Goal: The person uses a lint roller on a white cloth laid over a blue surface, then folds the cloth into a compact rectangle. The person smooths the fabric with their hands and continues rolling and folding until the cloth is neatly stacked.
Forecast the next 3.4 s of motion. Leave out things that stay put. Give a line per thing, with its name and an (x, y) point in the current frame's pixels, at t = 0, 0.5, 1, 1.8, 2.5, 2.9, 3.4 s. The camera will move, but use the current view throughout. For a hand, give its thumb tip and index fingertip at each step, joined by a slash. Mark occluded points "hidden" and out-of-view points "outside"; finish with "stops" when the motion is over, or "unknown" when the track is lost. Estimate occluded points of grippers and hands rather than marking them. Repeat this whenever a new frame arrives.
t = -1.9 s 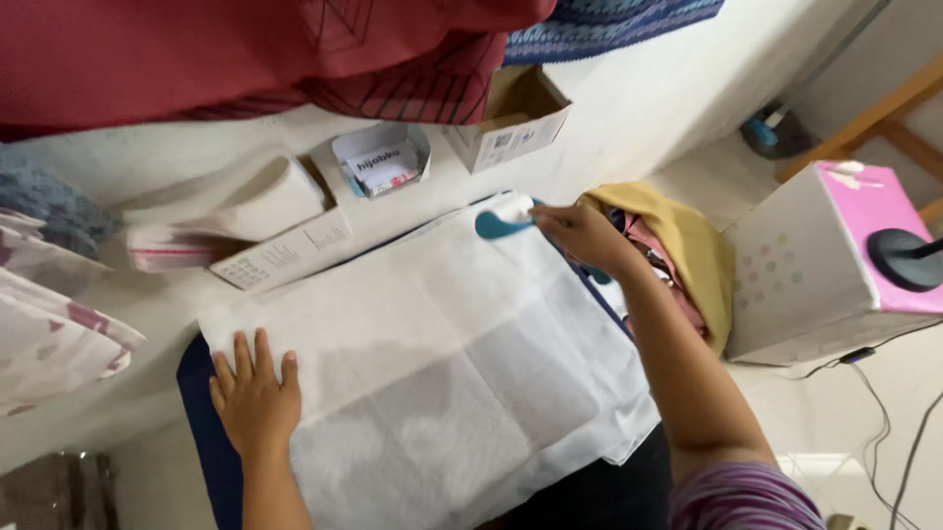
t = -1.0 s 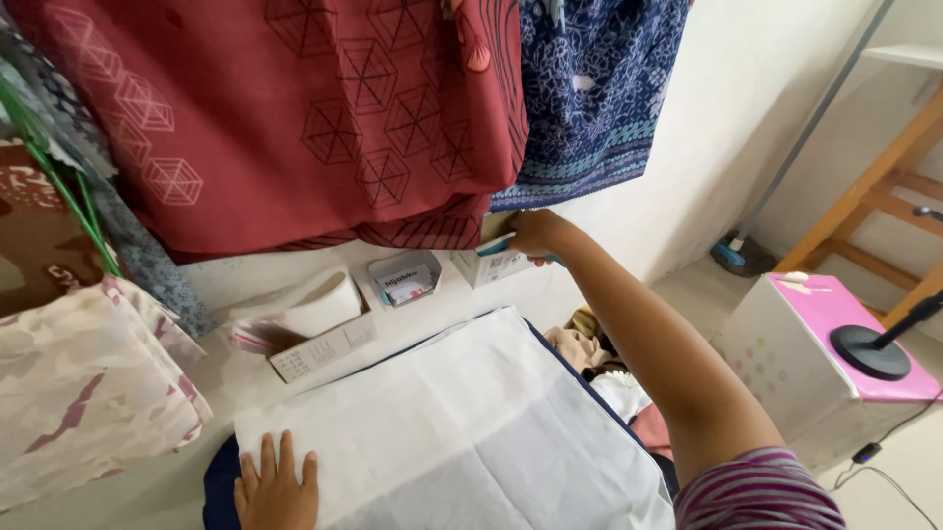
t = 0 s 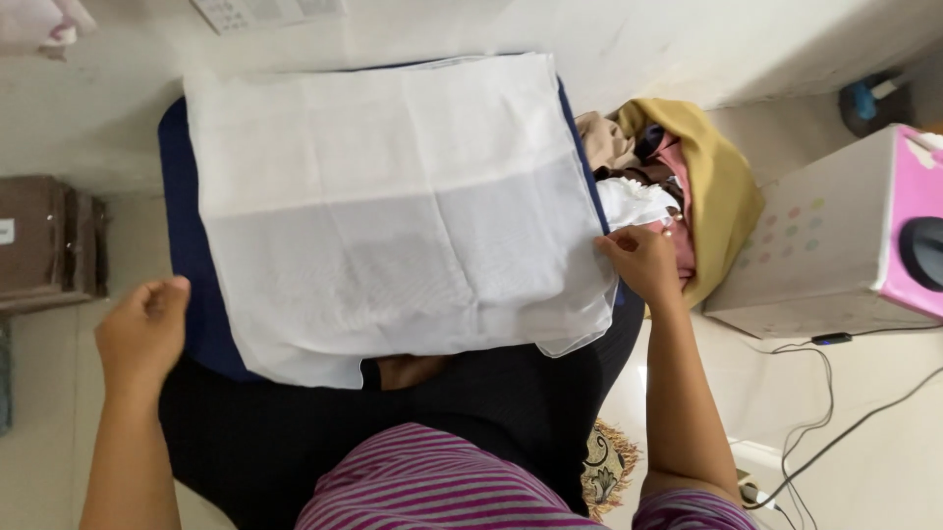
white cloth: (401, 213) (408, 217) (404, 217) (391, 187) (383, 173) (375, 176) (376, 186)
left hand: (181, 282)/(182, 296) (239, 317)/(232, 324) (240, 326)/(221, 308) (146, 122)/(154, 115) (188, 122)/(179, 112) (212, 258)/(200, 287) (229, 288)/(215, 292)
right hand: (600, 240)/(606, 247) (593, 234)/(604, 237) (598, 237)/(616, 219) (576, 64)/(579, 54) (549, 84)/(543, 76) (564, 206)/(585, 234) (572, 238)/(590, 247)

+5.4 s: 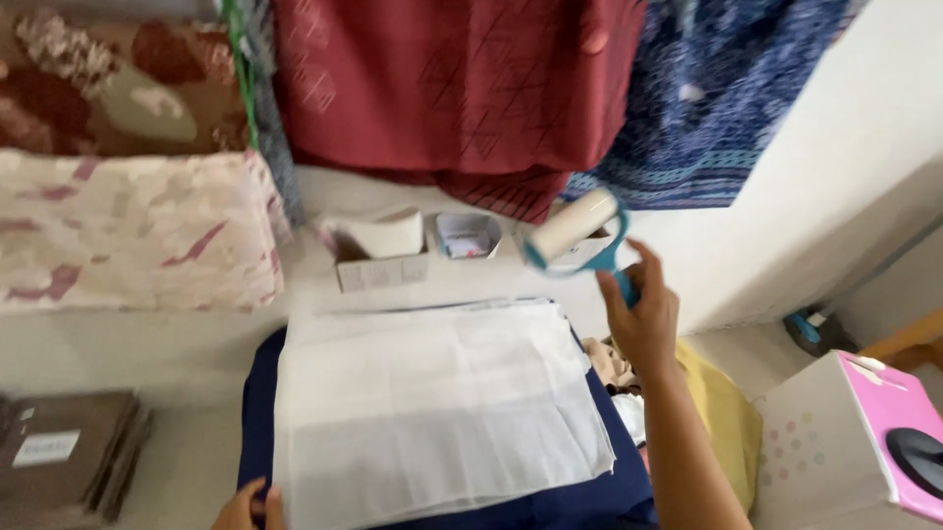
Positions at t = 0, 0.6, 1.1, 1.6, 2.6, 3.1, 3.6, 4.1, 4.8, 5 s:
teal lint roller: (584, 241) (327, 487) (560, 436) (549, 398) (595, 379) (459, 362) (509, 349) (579, 339) (623, 412) (633, 377)
white cloth: (435, 405) (423, 388) (419, 382) (429, 382) (435, 383) (433, 401) (441, 389) stops
left hand: (284, 490)/(271, 477) (289, 471)/(284, 448) (295, 487)/(283, 452) (302, 473)/(270, 438) (345, 415)/(330, 383) (357, 379)/(336, 352) (354, 376)/(336, 350) (355, 374)/(335, 349) (359, 368)/(341, 343) (356, 372)/(340, 343)
right hand: (605, 275)/(631, 243) (349, 482)/(335, 463) (581, 443)/(571, 424) (570, 400)/(559, 372) (606, 353)/(633, 376) (475, 337)/(499, 349) (524, 326)/(547, 346) (601, 332)/(616, 337) (646, 388)/(676, 420) (659, 356)/(674, 396)

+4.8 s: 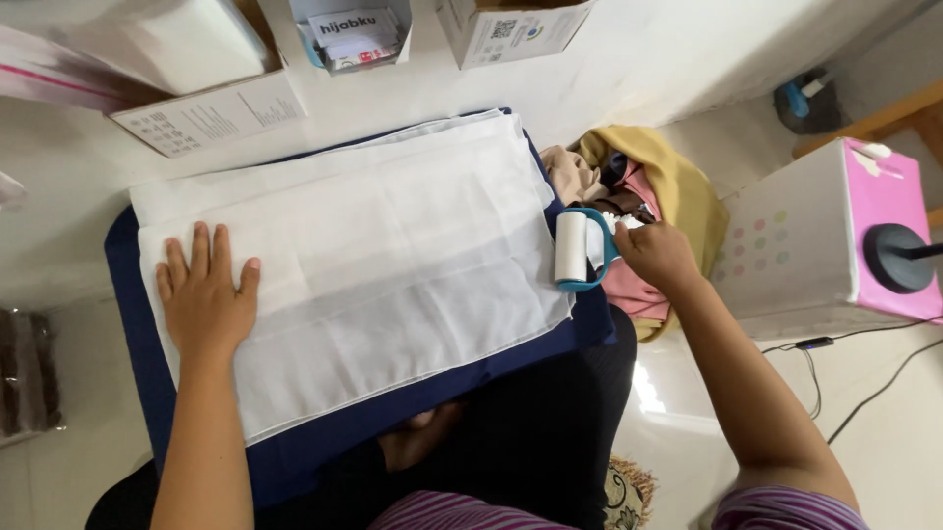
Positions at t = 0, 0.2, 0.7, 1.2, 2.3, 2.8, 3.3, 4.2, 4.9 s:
teal lint roller: (588, 249) (603, 218) outside (557, 12) hidden hidden (562, 21) stops
white cloth: (361, 272) (358, 270) (370, 258) (379, 266) (362, 275) (360, 261) (373, 287) (380, 291) (391, 302)
left hand: (251, 261)/(218, 226) (251, 264)/(218, 226) (252, 262)/(217, 225) (249, 258)/(198, 221) (211, 450)/(214, 433) (202, 438)/(202, 430) (147, 457)/(167, 453) (218, 312)/(213, 321) (187, 419)/(195, 408)
right hand: (617, 226)/(646, 257) (638, 194)/(651, 242) outside/(618, 26) outside (573, 312)/(565, 312) (567, 279)/(569, 283) (629, 283)/(622, 286) (518, 219)/(528, 221) (576, 267)/(581, 262)

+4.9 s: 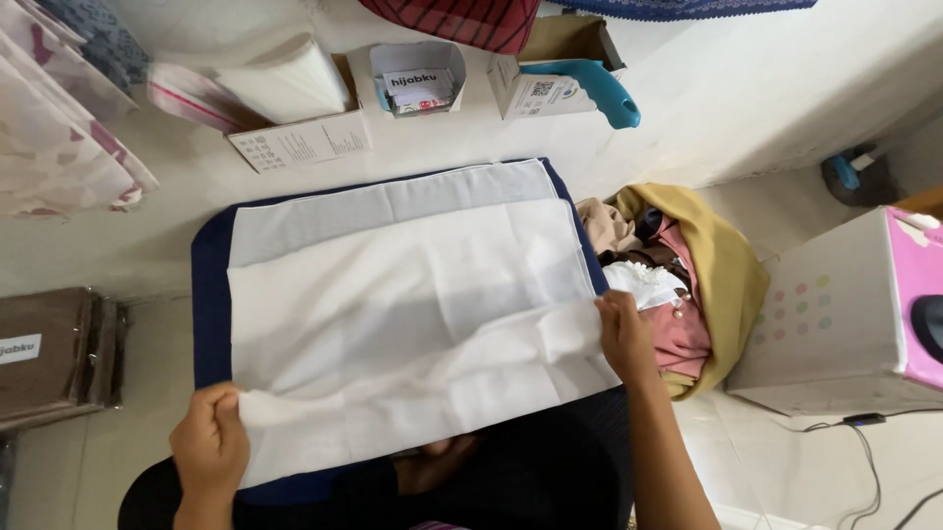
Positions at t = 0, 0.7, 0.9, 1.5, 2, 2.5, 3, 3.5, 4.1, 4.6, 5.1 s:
white cloth: (420, 317) (403, 292) (401, 288) (403, 291) (400, 297) (415, 294) (413, 289) (423, 277) (421, 253) (427, 273) (504, 320)
left hand: (229, 399)/(236, 392) (207, 214)/(211, 226) (231, 210)/(232, 222) (233, 222)/(232, 225) (243, 229)/(243, 224) (244, 228)/(244, 228) (241, 230)/(241, 232) (238, 226)/(230, 227) (226, 216)/(228, 217) (104, 192)/(99, 186) unknown
right hand: (599, 304)/(604, 300) (553, 164)/(554, 167) (546, 162)/(546, 169) (541, 167)/(542, 164) (552, 168)/(552, 171) (557, 169)/(558, 171) (557, 172)/(554, 174) (555, 170)/(557, 168) (573, 164)/(571, 161) (733, 120)/(725, 125) outside

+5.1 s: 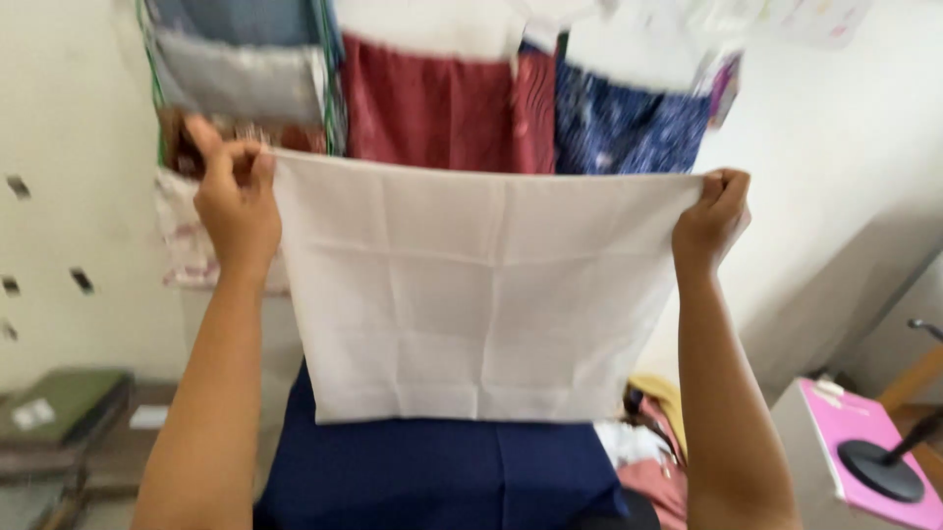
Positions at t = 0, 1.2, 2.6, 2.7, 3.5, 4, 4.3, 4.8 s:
teal lint roller: (548, 267) (548, 267) (548, 267) (548, 267) (548, 267) (559, 244) (458, 347) (356, 434)
white cloth: (479, 287) (430, 402) (434, 424) (435, 427) (436, 420) (444, 419) (423, 427) (427, 391)
left hand: (263, 148)/(257, 153) (312, 322)/(309, 323) (361, 369)/(347, 353) (359, 367)/(345, 352) (330, 421)/(311, 404) (334, 438)/(321, 415) (325, 436)/(314, 421) (318, 432)/(313, 412)
right hand: (723, 172)/(714, 183) (550, 321)/(549, 320) (509, 357)/(518, 343) (514, 356)/(523, 344) (577, 282)/(580, 281) (581, 258)/(579, 245) (482, 360)/(491, 347) (385, 429)/(363, 418)

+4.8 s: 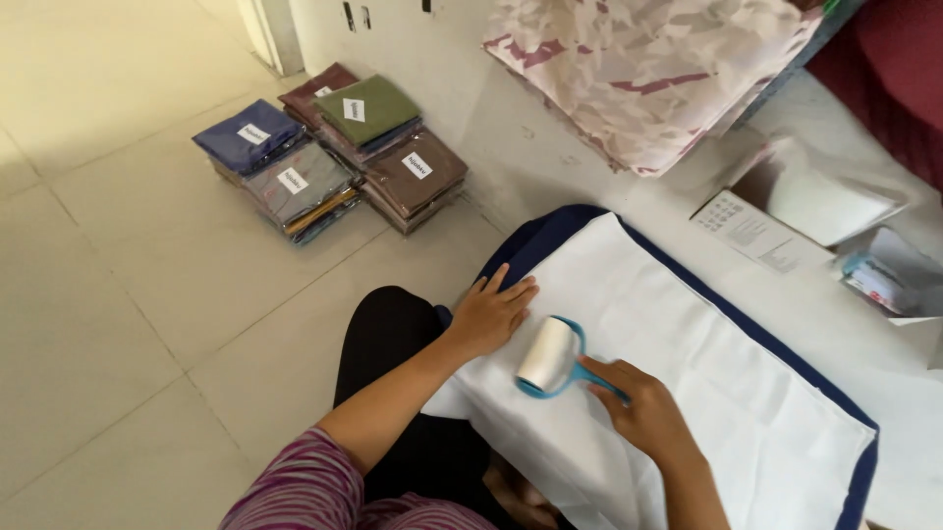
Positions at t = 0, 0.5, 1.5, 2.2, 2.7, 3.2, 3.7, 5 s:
teal lint roller: (560, 362) outside (738, 426) (638, 316) (774, 395) (805, 430) (766, 463) outside
white cloth: (663, 375) (648, 398) (651, 399) (650, 407) (640, 405) (644, 405) (635, 402) (641, 411)
left hand: (529, 312)/(537, 285) (525, 314)/(536, 291) (593, 303)/(599, 274) stops
right hand: (591, 389)/(579, 356) outside (788, 429)/(793, 465) (681, 314)/(680, 334) (829, 400)/(828, 429) (868, 447)/(867, 480) (812, 462)/(818, 502) outside

